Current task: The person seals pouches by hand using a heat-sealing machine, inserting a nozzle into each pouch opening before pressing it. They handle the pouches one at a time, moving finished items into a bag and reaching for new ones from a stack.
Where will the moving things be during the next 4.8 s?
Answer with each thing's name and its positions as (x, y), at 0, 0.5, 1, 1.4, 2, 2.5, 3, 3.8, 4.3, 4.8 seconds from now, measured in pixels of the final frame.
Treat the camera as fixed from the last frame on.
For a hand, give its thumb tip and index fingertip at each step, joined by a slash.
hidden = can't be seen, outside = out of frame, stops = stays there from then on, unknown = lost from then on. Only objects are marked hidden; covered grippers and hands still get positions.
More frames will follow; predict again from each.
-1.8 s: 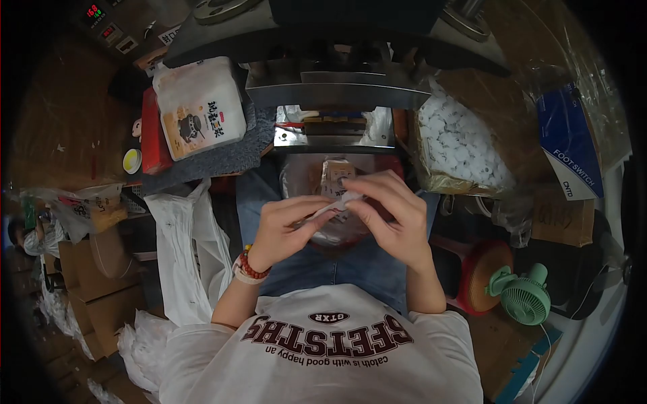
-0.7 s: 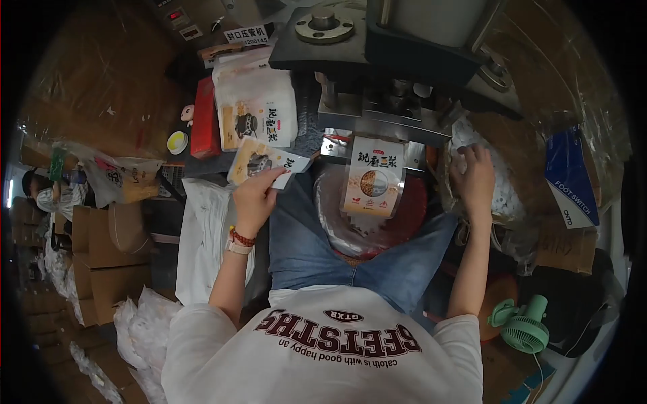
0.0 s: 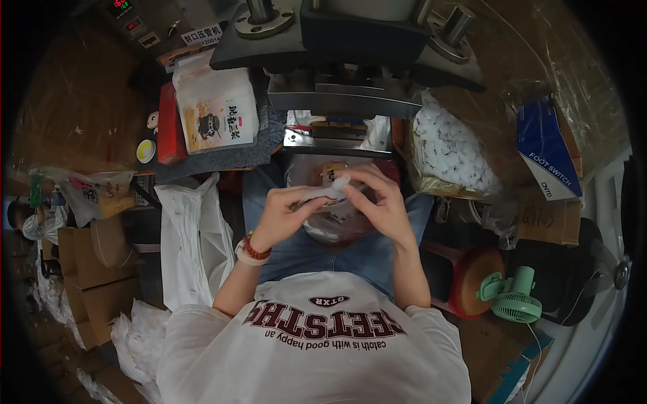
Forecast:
printed pouch: (321, 196) (335, 165) (335, 161) hidden hidden hidden hidden hidden hidden hidden
printed pouch: (217, 115) (217, 115) (230, 156) (292, 194) (337, 161) (332, 160) hidden hidden hidden hidden
printed pouch: hidden hidden (217, 114) (217, 114) (217, 114) (232, 156) (317, 198) (337, 153) hidden hidden
printed pouch: hidden hidden hidden hidden hidden (218, 116) (218, 116) (220, 118) (283, 184) (338, 171)
white plastic nozzle: hidden hidden (379, 163) (316, 183) hidden hidden hidden hidden hidden hidden
white plastic nozzle: hidden hidden hidden hidden hidden (386, 159) (336, 171) hidden hidden hidden
white plastic nozzle: hidden hidden hidden hidden hidden hidden hidden (428, 144) (308, 188) (341, 122)
left hand: (321, 204)/(327, 195) (335, 140)/(341, 144) (240, 182)/(250, 159) (284, 207)/(302, 183) (334, 136)/(340, 140) (247, 179)/(249, 162) (320, 198)/(325, 189) (248, 155)/(236, 125) (277, 197)/(295, 182) (332, 143)/(338, 148)
right hand: (340, 200)/(337, 177) (423, 143)/(424, 135) (382, 173)/(383, 150) (334, 197)/(317, 181) (421, 142)/(423, 134) (380, 169)/(401, 137) (335, 182)/(346, 140) (426, 151)/(437, 135) (317, 196)/(314, 179) (440, 138)/(444, 131)

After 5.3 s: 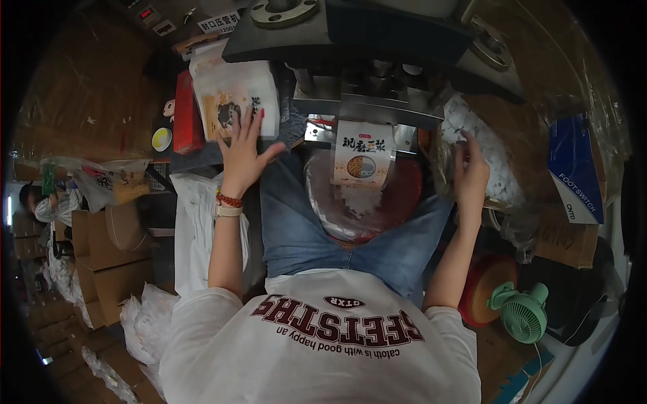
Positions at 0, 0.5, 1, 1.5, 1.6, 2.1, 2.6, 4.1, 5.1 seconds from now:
printed pouch: (239, 106) (281, 182) (363, 187) (364, 192) (362, 193) (362, 168) (360, 164) hidden hidden
printed pouch: hidden (239, 105) (239, 105) (239, 105) (239, 105) (239, 105) (255, 151) (362, 162) hidden
printed pouch: hidden hidden hidden hidden hidden hidden (242, 113) (242, 113) (352, 192)
white plastic nozzle: hidden (324, 182) (394, 178) (380, 167) (372, 156) hidden hidden hidden hidden
left hand: (278, 146)/(258, 111) (283, 198)/(302, 176) (341, 195)/(353, 180) (361, 195)/(362, 192) (358, 185)/(359, 187) (358, 139)/(363, 139) (258, 176)/(266, 155) (329, 135)/(322, 119) (348, 189)/(351, 183)
right hand: (454, 154)/(456, 142) (340, 201)/(331, 183) (396, 191)/(390, 160) (375, 181)/(380, 151) (394, 171)/(404, 142) (449, 157)/(453, 152) (436, 157)/(443, 146) (449, 147)/(454, 138) (378, 183)/(389, 151)

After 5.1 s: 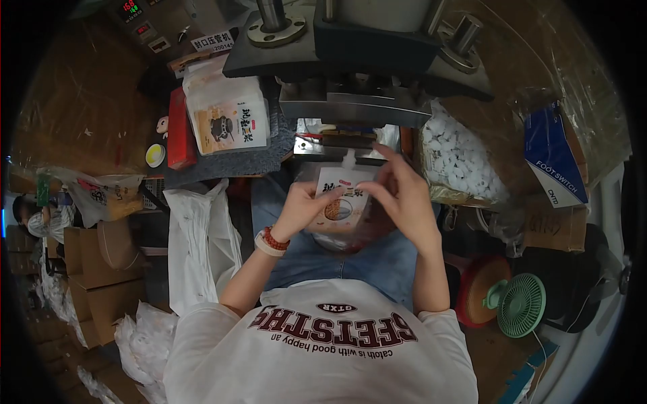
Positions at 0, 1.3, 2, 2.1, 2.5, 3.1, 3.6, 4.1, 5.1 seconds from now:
printed pouch: (231, 123) (304, 203) (347, 176) (350, 171) (350, 171) hidden hidden hidden hidden
printed pouch: hidden (227, 119) (227, 119) (227, 119) (253, 171) (348, 201) (347, 169) (347, 169) hidden
printed pouch: hidden hidden hidden hidden (231, 128) (231, 128) (231, 128) (265, 173) (346, 175)
white plastic nozzle: hidden hidden hidden hidden (410, 171) (356, 153) hidden hidden hidden
left hand: (337, 197)/(339, 192) (300, 206)/(317, 191) (344, 150)/(347, 150) (297, 134)/(288, 122) (259, 190)/(266, 170) (348, 184)/(351, 186) (326, 144)/(325, 145) (263, 192)/(273, 172) (328, 147)/(325, 145)
right hand: (364, 187)/(373, 157) (345, 215)/(339, 200) (433, 152)/(433, 141) (433, 153)/(434, 141) (401, 183)/(405, 162) (379, 176)/(390, 147) (438, 145)/(441, 142) (335, 193)/(334, 174) (432, 148)/(437, 139)

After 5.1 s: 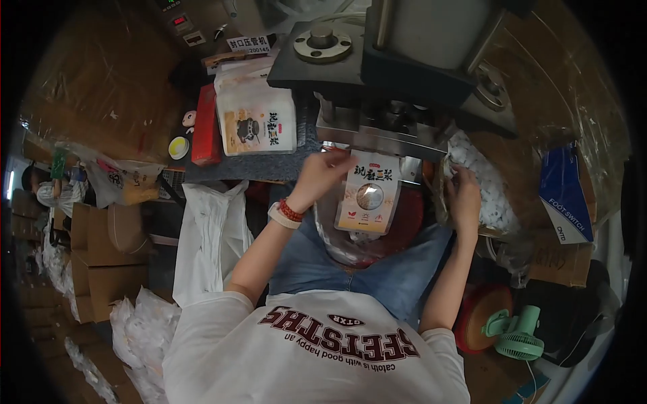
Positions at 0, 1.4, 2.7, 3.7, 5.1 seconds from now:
printed pouch: (258, 125) (368, 193) hidden hidden hidden
printed pouch: hidden (259, 124) (368, 213) (368, 194) hidden
printed pouch: hidden hidden (259, 123) (283, 180) (371, 189)
printed pouch: hidden hidden hidden (258, 130) (276, 168)
left hand: (354, 163)/(350, 160) (364, 162)/(369, 166) (368, 192)/(371, 197) (285, 198)/(300, 180) (276, 191)/(282, 168)
right hand: (452, 175)/(458, 166) (456, 172)/(464, 162) (429, 187)/(441, 172) (379, 212)/(384, 202) (428, 188)/(433, 177)

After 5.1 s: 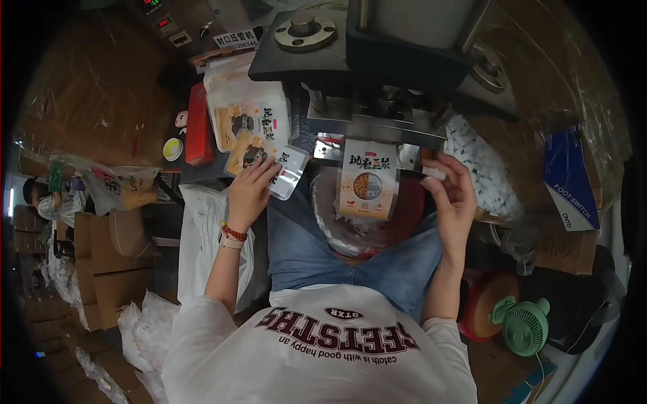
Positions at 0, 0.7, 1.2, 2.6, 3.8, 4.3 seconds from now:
printed pouch: (269, 164) (360, 208) (372, 197) (265, 245) hidden hidden
printed pouch: (251, 118) (251, 118) (251, 118) (251, 118) (308, 192) (362, 198)
white plastic nozzle: (434, 174) (395, 197) (370, 144) hidden hidden hidden
white plastic nozzle: hidden hidden hidden hidden (344, 217) (369, 150)
left hand: (272, 186)/(277, 162) (335, 211)/(348, 191) (363, 171)/(369, 179) (281, 100)/(247, 79) (301, 215)/(312, 199) (361, 183)/(364, 187)
right hand: (427, 176)/(432, 164) (390, 206)/(396, 189) (447, 168)/(451, 157) (403, 391)/outside (362, 221)/(364, 209) (445, 177)/(455, 162)

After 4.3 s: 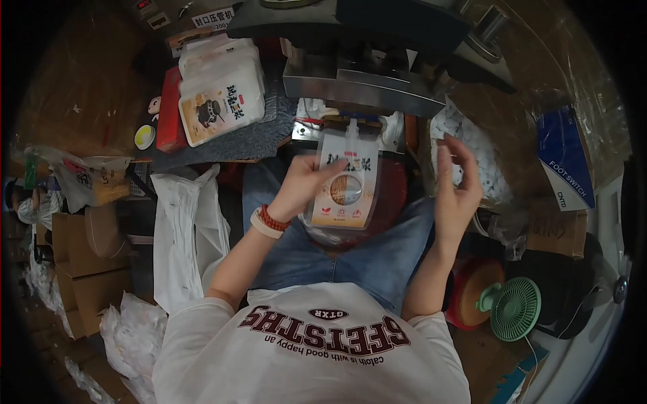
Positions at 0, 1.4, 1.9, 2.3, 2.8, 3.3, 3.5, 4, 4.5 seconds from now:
printed pouch: (220, 105) (340, 194) (347, 165) (347, 156) hidden hidden hidden hidden hidden
printed pouch: hidden (226, 118) (226, 118) (241, 147) (315, 202) (349, 163) (348, 159) (348, 159) hidden
printed pouch: hidden hidden hidden (222, 106) (222, 106) (222, 106) (222, 106) (261, 162) (345, 189)
white plastic nozzle: hidden hidden hidden (420, 156) (345, 195) hidden hidden hidden hidden
white plastic nozzle: hidden hidden hidden hidden hidden hidden hidden (378, 178) (354, 141)
left hand: (343, 164)/(347, 169) (337, 185)/(339, 180) (345, 138)/(348, 139) (241, 175)/(255, 153) (310, 203)/(322, 187) (349, 129)/(355, 135) (303, 118)/(292, 108) (265, 179)/(275, 160) (345, 168)/(348, 169)
right hand: (436, 154)/(445, 138) (360, 171)/(384, 136) (432, 139)/(436, 131) (411, 164)/(420, 144) (345, 211)/(341, 179) (438, 140)/(442, 135) (441, 138)/(445, 132) (363, 188)/(378, 168) (398, 158)/(411, 138)

